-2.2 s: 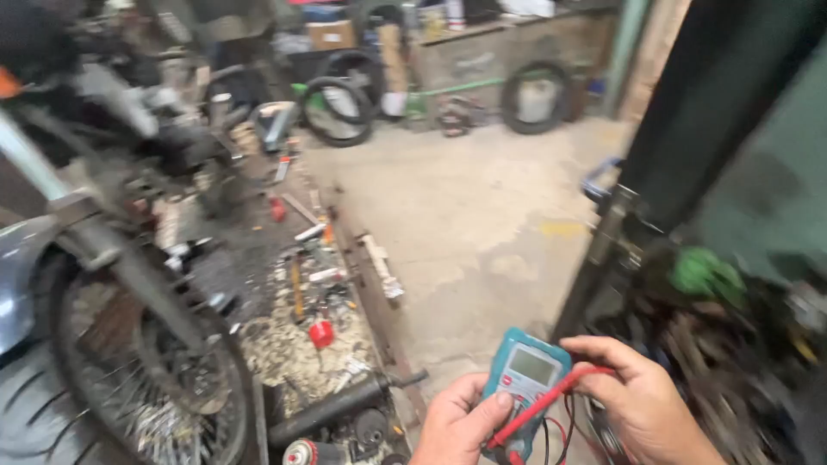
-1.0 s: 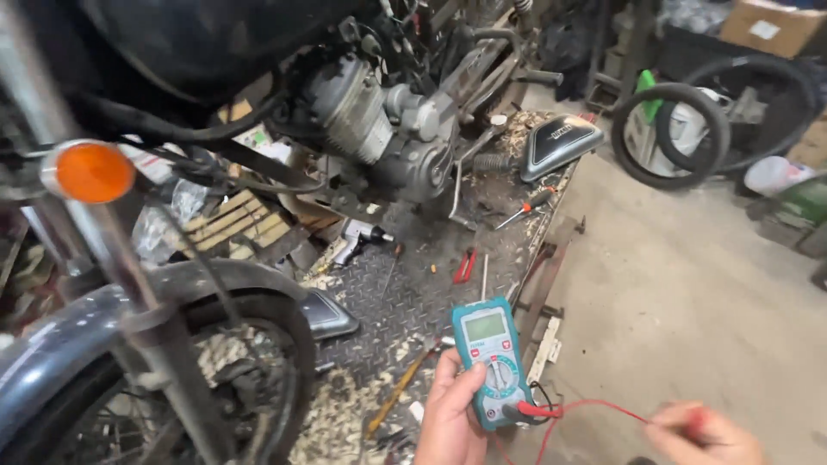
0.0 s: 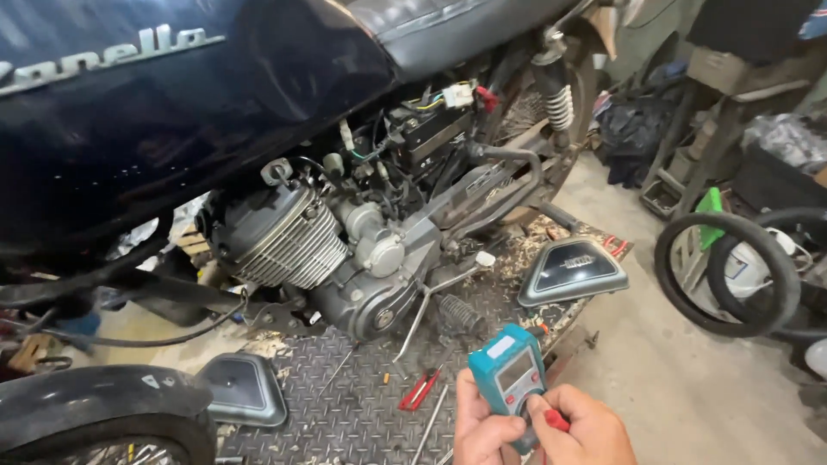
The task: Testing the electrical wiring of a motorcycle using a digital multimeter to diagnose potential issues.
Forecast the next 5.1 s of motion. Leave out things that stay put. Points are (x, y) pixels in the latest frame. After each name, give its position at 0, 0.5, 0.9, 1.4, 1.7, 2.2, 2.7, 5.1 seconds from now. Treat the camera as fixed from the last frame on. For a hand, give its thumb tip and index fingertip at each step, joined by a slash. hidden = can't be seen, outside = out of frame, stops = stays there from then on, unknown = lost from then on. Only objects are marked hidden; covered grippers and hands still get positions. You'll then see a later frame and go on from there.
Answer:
teal digital multimeter: (512, 380) (465, 331) (464, 308) (461, 297) (456, 291) (459, 290) (454, 284) (456, 241)
red test probe with lead: (556, 418) (547, 367) (533, 336) (516, 314) (508, 300) (510, 291) (513, 288) hidden
left hand: (519, 421)/(502, 380) (457, 335)/(449, 329) (464, 304)/(457, 304) (460, 285)/(451, 291) (455, 281)/(448, 289) (451, 276)/(438, 278) (478, 297)/(438, 283) (466, 205)/(458, 201)
right hand: (533, 403)/(543, 433) (523, 365)/(521, 343) (514, 345)/(502, 319) (504, 326)/(487, 303) (496, 313)/(483, 292) (495, 303)/(483, 284) (508, 298)/(494, 286) unknown

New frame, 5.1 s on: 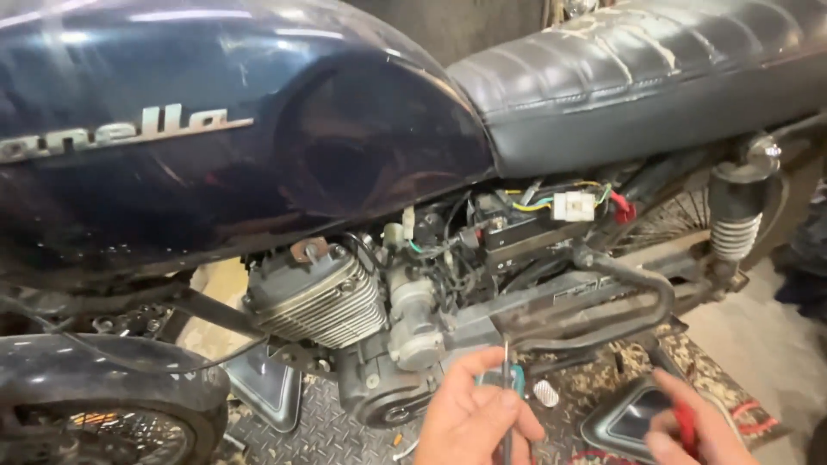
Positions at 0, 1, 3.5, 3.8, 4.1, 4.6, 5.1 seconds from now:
red test probe with lead: hidden (604, 260) hidden (601, 223) (592, 231) (591, 246) (587, 262)
black test probe with lead: (507, 407) (500, 248) (480, 236) (489, 234) (500, 234) (532, 269) (550, 283)
left hand: (512, 386)/(511, 357) (509, 253)/(495, 233) (483, 238)/(487, 220) (495, 240)/(490, 225) (508, 238)/(497, 235) (518, 234)/(506, 235) (518, 239)/(504, 234)

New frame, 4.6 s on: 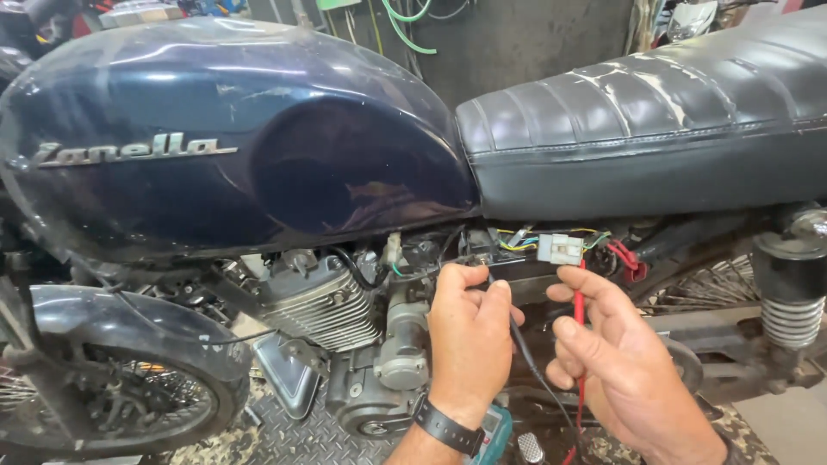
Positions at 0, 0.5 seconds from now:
red test probe with lead: (579, 307) (571, 323)
black test probe with lead: (509, 320) (528, 338)
right hand: (565, 324)/(559, 273) (532, 370)/(554, 273)

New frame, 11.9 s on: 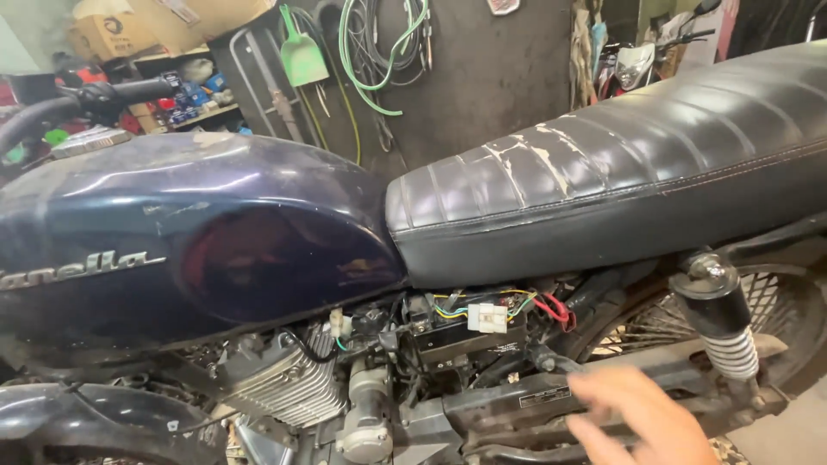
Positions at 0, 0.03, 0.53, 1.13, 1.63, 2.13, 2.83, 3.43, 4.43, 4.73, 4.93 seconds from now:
white wiring connector with colored wires: (487, 318) (487, 318) (488, 321) (493, 332) (483, 336) (475, 319) (481, 329) (487, 330) (484, 331) (484, 329) (486, 337)
right hand: (572, 418)/(570, 381) (568, 403)/(569, 359) (517, 323)/(511, 313) (519, 339)/(515, 339) (513, 330)/(512, 331) (539, 318)/(520, 293) (538, 320)/(519, 316) (544, 305)/(517, 305) (540, 306)/(521, 300) (557, 323)/(555, 295) (576, 327)/(574, 307)

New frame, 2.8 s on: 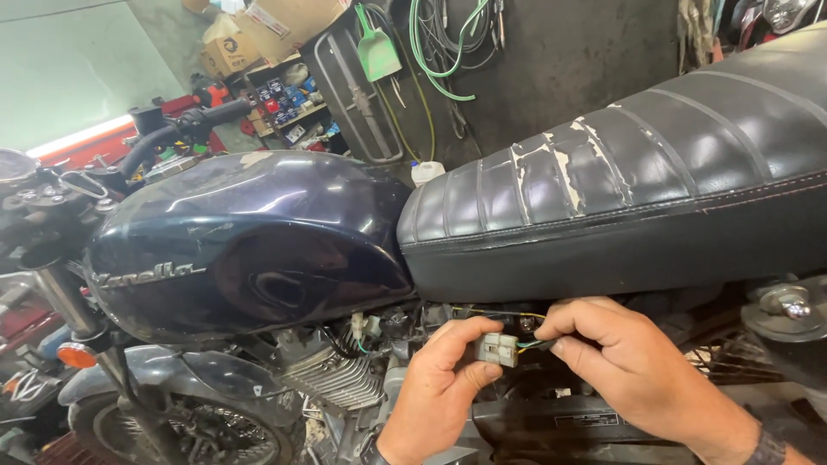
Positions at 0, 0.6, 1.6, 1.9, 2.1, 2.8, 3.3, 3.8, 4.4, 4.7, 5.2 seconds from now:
white wiring connector with colored wires: (498, 349) (501, 351) (500, 351) (498, 350) (499, 358) (491, 372) (493, 380) (490, 371) (492, 363) stops
left hand: (499, 363)/(498, 326) (505, 368)/(511, 334) (501, 370)/(510, 336) (499, 369)/(510, 336) (500, 378)/(511, 343) (531, 393)/(507, 378) (521, 402)/(505, 380) (479, 394)/(467, 356) (404, 406)/(407, 385) (417, 401)/(412, 375) (429, 419)/(425, 393)
right hand: (561, 345)/(542, 339) (563, 333)/(535, 328) (562, 331)/(544, 322) (580, 353)/(580, 321) (604, 359)/(603, 336) (575, 362)/(570, 347) (571, 363)/(576, 363) (524, 340)/(518, 317) (510, 341)/(506, 333) (513, 333)/(509, 325) (506, 342)/(497, 330)

